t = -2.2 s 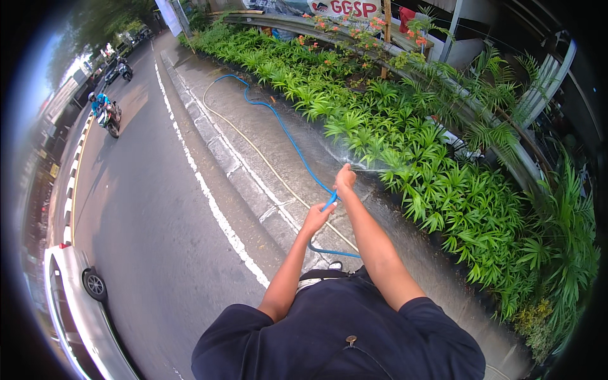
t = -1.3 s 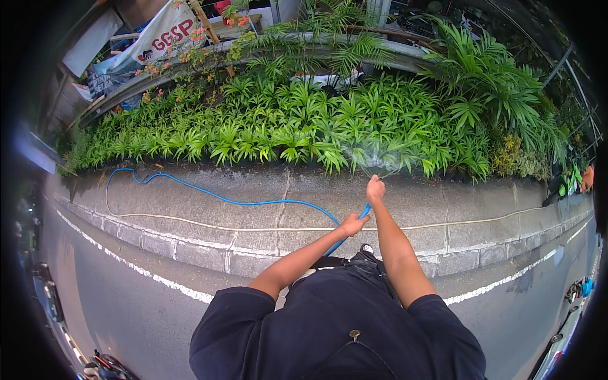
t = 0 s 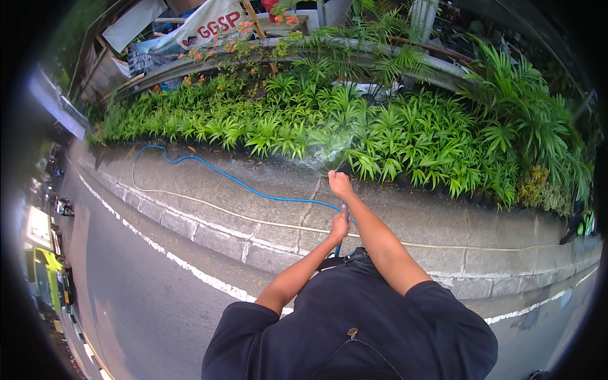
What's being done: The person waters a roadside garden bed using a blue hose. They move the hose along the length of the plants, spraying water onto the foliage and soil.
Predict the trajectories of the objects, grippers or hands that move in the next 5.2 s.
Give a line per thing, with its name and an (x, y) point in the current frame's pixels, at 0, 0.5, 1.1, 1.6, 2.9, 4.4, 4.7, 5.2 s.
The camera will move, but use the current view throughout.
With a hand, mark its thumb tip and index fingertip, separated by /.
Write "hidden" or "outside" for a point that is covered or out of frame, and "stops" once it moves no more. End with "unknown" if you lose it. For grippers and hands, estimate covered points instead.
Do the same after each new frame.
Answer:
blue garden hose: (261, 195) (271, 194) (298, 196) (326, 199) (349, 193) (388, 190) (387, 187) (383, 182)
left hand: (344, 206)/(348, 221) (360, 209)/(360, 224) (400, 223)/(396, 237) (424, 230)/(420, 243) (449, 214)/(444, 226) (479, 206)/(475, 216) (472, 197)/(470, 209) (466, 194)/(464, 206)
right hand: (331, 171)/(334, 182) (356, 174)/(356, 186) (403, 190)/(400, 200) (427, 198)/(423, 208) (452, 186)/(447, 195) (484, 184)/(479, 191) (469, 173)/(466, 181) (463, 170)/(460, 179)

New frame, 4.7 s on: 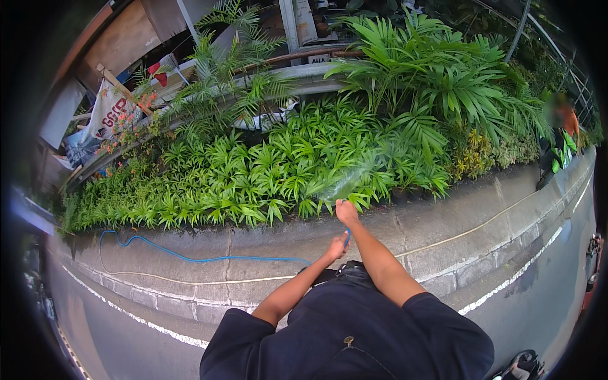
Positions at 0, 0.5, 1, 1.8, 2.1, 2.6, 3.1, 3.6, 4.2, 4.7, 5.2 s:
left hand: (346, 231)/(349, 245) (333, 232)/(335, 245) (338, 230)/(337, 244) (343, 231)/(341, 245) (342, 230)/(340, 244) (340, 229)/(340, 242) (345, 232)/(342, 245) (344, 230)/(342, 244) (345, 233)/(344, 247) (352, 239)/(350, 253) (350, 238)/(347, 251)
right hand: (340, 200)/(342, 208) (328, 202)/(331, 210) (333, 198)/(335, 207) (343, 200)/(345, 209) (340, 199)/(341, 208) (335, 198)/(337, 207) (346, 201)/(347, 210) (345, 201)/(346, 210) (342, 203)/(344, 211) (352, 207)/(353, 215) (357, 206)/(355, 216)

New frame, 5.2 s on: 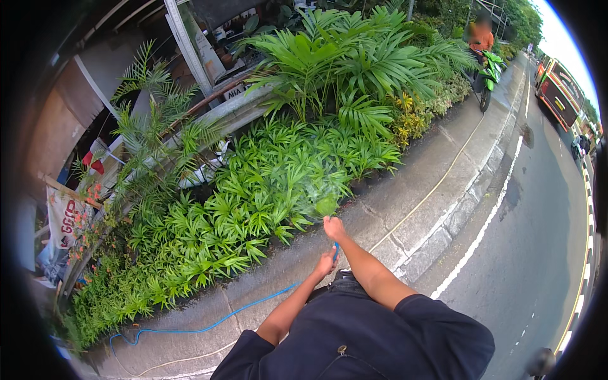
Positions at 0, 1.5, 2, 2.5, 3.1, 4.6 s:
blue garden hose: (232, 313) (231, 318) (226, 315) (221, 318) (216, 319) (208, 326)
left hand: (335, 247)/(338, 259) (335, 250)/(339, 262) (324, 249)/(329, 260) (320, 250)/(326, 260) (314, 255)/(321, 264) (302, 260)/(309, 268)
right hand: (327, 215)/(329, 225) (330, 219)/(333, 228) (316, 217)/(318, 225) (311, 220)/(314, 228) (302, 225)/(306, 233) (298, 226)/(301, 233)

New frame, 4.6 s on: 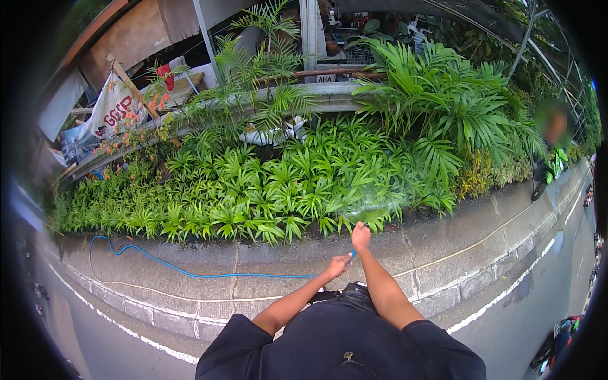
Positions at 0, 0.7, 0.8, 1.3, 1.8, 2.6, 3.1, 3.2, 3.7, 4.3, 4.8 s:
blue garden hose: (222, 275) (228, 277) (228, 277) (230, 278) (230, 279) (230, 285) (231, 284) stops
left hand: (350, 254)/(351, 265) (353, 257)/(353, 268) (354, 257)/(354, 268) (360, 259)/(359, 269) (366, 246)/(367, 255) (376, 204)/(379, 213) (376, 217)/(379, 227) (375, 220)/(378, 230) (373, 230)/(375, 239) (369, 245)/(372, 252) (363, 250)/(366, 257)
right hand: (360, 221)/(356, 229) (355, 223)/(353, 232) (358, 223)/(354, 232) (371, 227)/(366, 236) (384, 211)/(378, 219) (403, 162)/(393, 173) (397, 179)/(389, 190) (396, 182)/(388, 193) (389, 195)/(379, 207) (387, 210)/(377, 221) (376, 214)/(371, 225)

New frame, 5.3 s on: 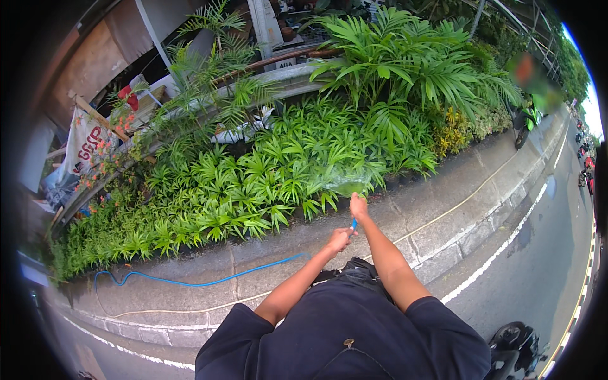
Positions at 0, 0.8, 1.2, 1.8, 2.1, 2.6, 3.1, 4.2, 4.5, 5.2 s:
blue garden hose: (228, 278) (220, 281) (224, 282) (243, 271) (253, 271) (271, 268) (265, 270) (233, 277) (226, 278) (218, 280)
left hand: (351, 228)/(355, 234) (335, 230)/(341, 235) (343, 232)/(348, 239) (369, 230)/(373, 237) (380, 228)/(383, 236) (397, 225)/(399, 232) (387, 233)/(389, 241) (348, 232)/(352, 240) (339, 231)/(343, 237) (326, 230)/(332, 236)
right hand: (354, 193)/(350, 205) (328, 195)/(328, 207) (335, 198)/(335, 210) (364, 198)/(364, 208) (374, 198)/(372, 209) (394, 196)/(391, 206) (385, 205)/(383, 215) (345, 200)/(345, 209) (336, 195)/(336, 205) (325, 194)/(325, 206)

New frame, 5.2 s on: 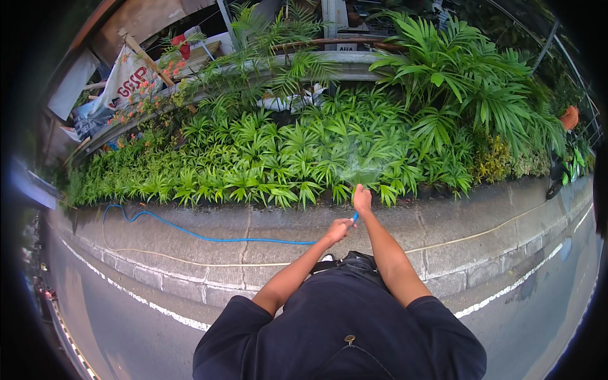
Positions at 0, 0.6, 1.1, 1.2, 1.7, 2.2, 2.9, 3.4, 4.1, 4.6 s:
blue garden hose: (231, 240) (230, 241) (224, 241) (223, 242) (222, 243) (232, 241) (251, 240) (267, 244) (318, 261) (331, 255)
left hand: (351, 220)/(355, 227) (351, 219)/(355, 227) (336, 218)/(342, 225) (333, 218)/(339, 225) (324, 218)/(331, 224) (351, 218)/(354, 226) (388, 229)/(388, 236) (400, 234)/(399, 242) (442, 250)/(439, 256) (446, 238)/(445, 245)
right hand: (359, 184)/(356, 196) (355, 184)/(353, 195) (335, 182)/(335, 194) (329, 182)/(330, 194) (316, 181)/(318, 191) (353, 182)/(351, 192) (401, 196)/(395, 204) (407, 199)/(402, 208) (452, 221)/(444, 227) (451, 206)/(444, 216)

